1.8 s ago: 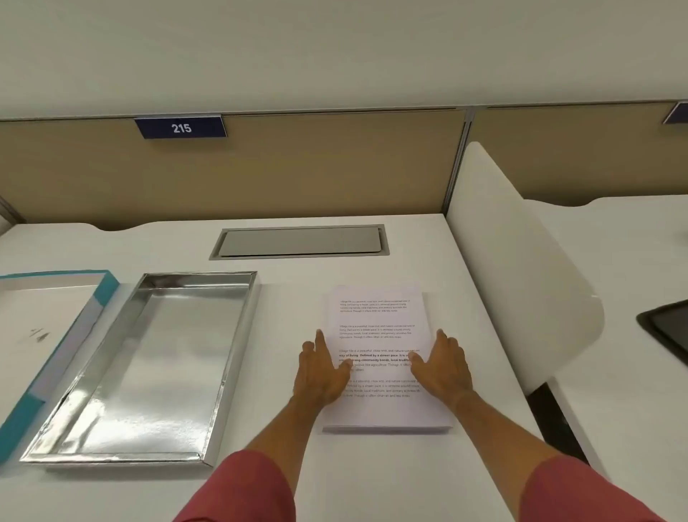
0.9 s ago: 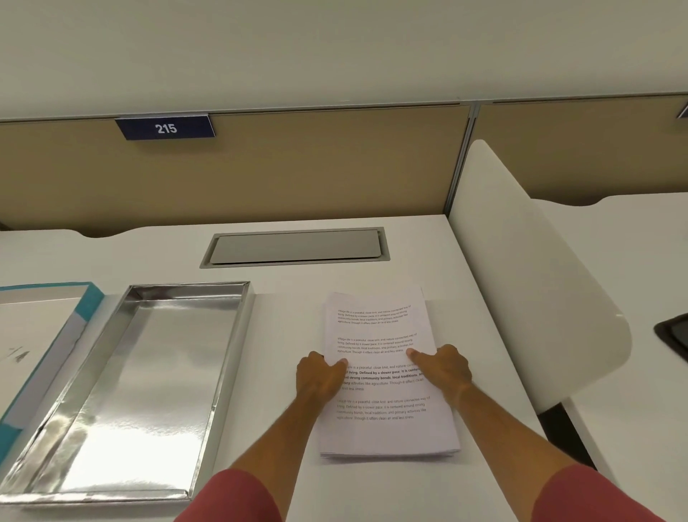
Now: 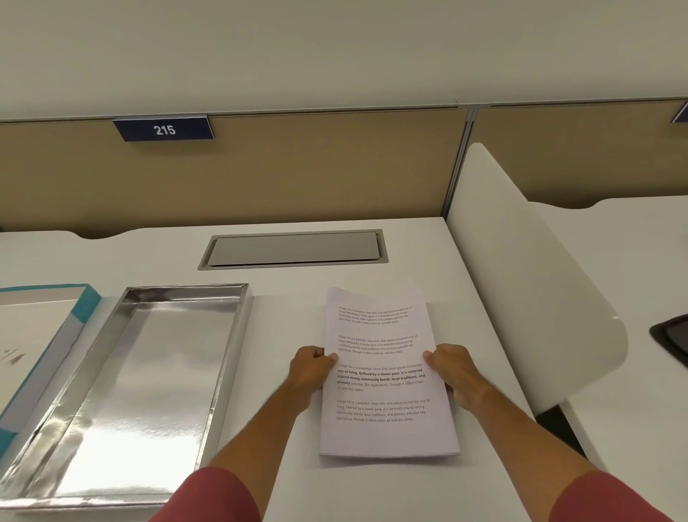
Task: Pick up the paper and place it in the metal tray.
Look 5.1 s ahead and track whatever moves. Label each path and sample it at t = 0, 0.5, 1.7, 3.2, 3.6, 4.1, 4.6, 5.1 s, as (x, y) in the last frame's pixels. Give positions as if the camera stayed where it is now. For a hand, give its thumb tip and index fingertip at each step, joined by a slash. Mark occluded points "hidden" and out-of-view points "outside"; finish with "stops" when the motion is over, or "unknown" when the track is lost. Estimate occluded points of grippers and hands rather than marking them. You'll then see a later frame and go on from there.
stack of printed paper: (383, 369) (382, 307) (382, 328) (257, 344) (151, 380) (137, 383) (144, 383) (151, 386)
left hand: (333, 357)/(335, 361) (323, 321)/(321, 317) (339, 298)/(329, 285) (181, 317)/(178, 312) (99, 344)/(100, 342) (105, 346)/(96, 353) (117, 348)/(97, 355) (122, 362)/(116, 347)
right hand: (429, 357)/(427, 362) (436, 314)/(434, 305) (421, 293)/(427, 275) (316, 306)/(309, 304) (210, 349)/(207, 361) (188, 353)/(187, 355) (194, 356)/(192, 357) (192, 368)/(198, 363)

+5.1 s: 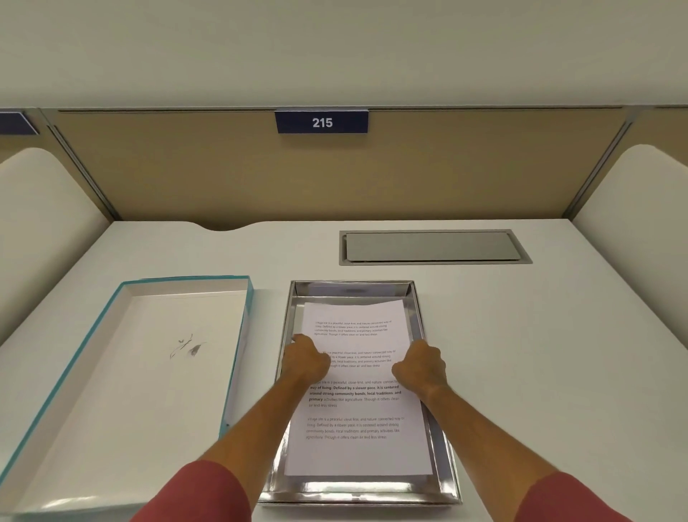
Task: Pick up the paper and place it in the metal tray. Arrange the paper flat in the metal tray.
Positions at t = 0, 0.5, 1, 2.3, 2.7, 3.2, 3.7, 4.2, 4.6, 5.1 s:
left hand: (321, 357)/(301, 341) (325, 406)/(300, 378) (342, 465)/(301, 386) (302, 332)/(319, 350) (299, 330)/(318, 344) (297, 329)/(318, 343) (290, 325)/(308, 342) (275, 318)/(287, 353) (307, 331)/(313, 347) (298, 371)/(264, 332)
right hand: (399, 366)/(406, 361) (389, 410)/(399, 410) (384, 478)/(403, 395) (389, 378)/(388, 371) (359, 325)/(359, 313) (348, 321)/(352, 301) (400, 322)/(391, 342) (421, 319)/(405, 357) (409, 331)/(393, 353) (312, 377)/(345, 327)

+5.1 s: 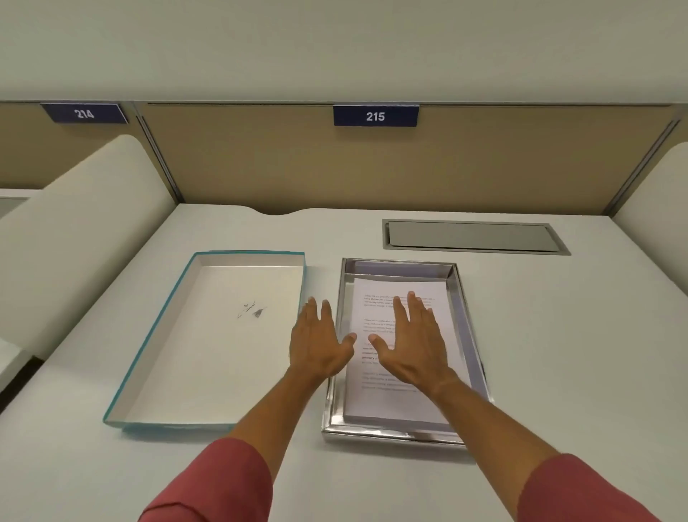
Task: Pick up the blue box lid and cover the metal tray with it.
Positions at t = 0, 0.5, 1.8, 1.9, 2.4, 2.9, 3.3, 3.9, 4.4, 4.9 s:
blue box lid: (224, 329) (219, 332) (272, 233) (287, 237) (378, 283) (409, 326) (406, 341) stops
left hand: (354, 330)/(323, 297) (295, 340)/(291, 336) (175, 204)/(195, 205) (192, 217)/(202, 209) (285, 279)/(295, 275) (336, 317)/(336, 322) (334, 331)/(333, 333) (336, 326)/(332, 339) (360, 347)/(342, 298) (364, 366)/(350, 304)
right hand: (369, 334)/(398, 294) (337, 349)/(369, 310) (349, 279)/(333, 287) (366, 281)/(352, 285) (455, 302)/(448, 293) (487, 327)/(482, 333) (480, 341)/(479, 351) (470, 335)/(479, 320) (430, 339)/(448, 302) (420, 355)/(433, 305)

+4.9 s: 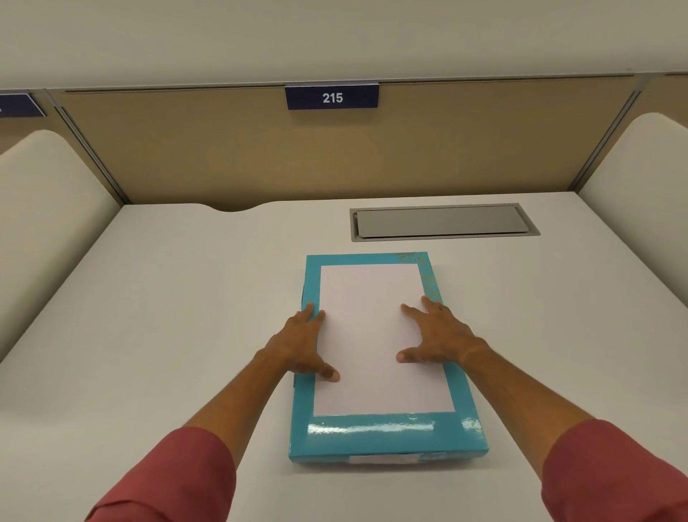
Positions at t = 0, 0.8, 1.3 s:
left hand: (338, 374)/(319, 307) (336, 436)/(329, 333) (343, 364)/(318, 299)
right hand: (396, 357)/(407, 302) (421, 439)/(409, 337) (391, 355)/(412, 293)

